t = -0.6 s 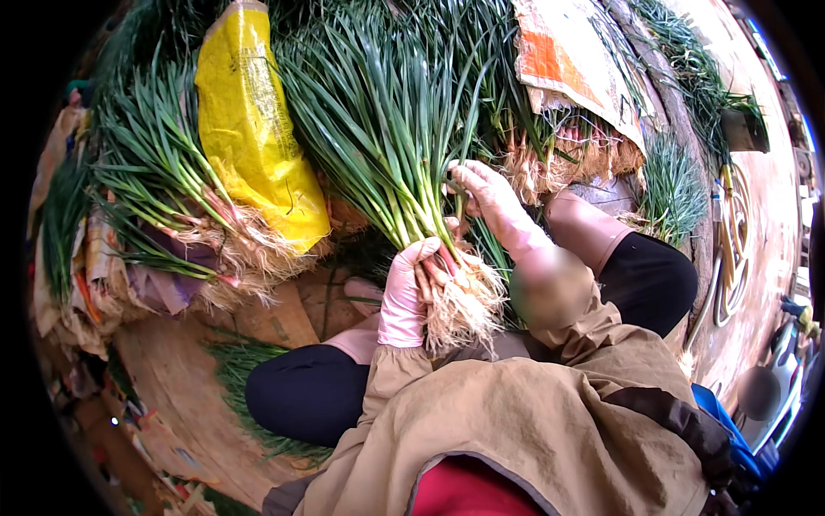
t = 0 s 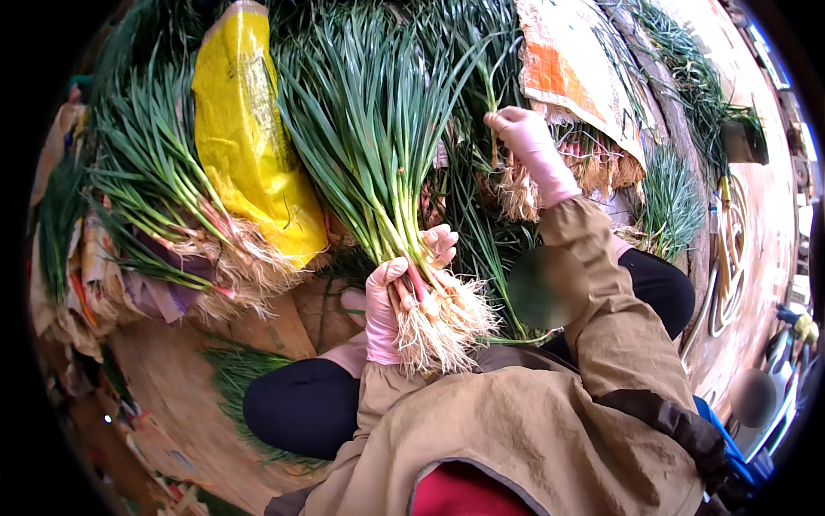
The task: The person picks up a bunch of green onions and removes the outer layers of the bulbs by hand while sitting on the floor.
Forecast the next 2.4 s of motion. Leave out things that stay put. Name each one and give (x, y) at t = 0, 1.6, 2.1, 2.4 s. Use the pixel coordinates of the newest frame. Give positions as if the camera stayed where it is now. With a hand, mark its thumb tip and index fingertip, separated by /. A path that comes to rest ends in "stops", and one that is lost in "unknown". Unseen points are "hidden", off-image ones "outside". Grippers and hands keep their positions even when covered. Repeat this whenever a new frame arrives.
bunch of green onions: (387, 213) (407, 214) (414, 215) (426, 223)
left hand: (403, 261)/(435, 229) (429, 260)/(455, 241) (430, 264)/(448, 260) (438, 249)/(473, 227)
right hand: (488, 121)/(491, 127) (480, 160)/(481, 179) (441, 194)/(444, 204) (469, 223)/(464, 224)

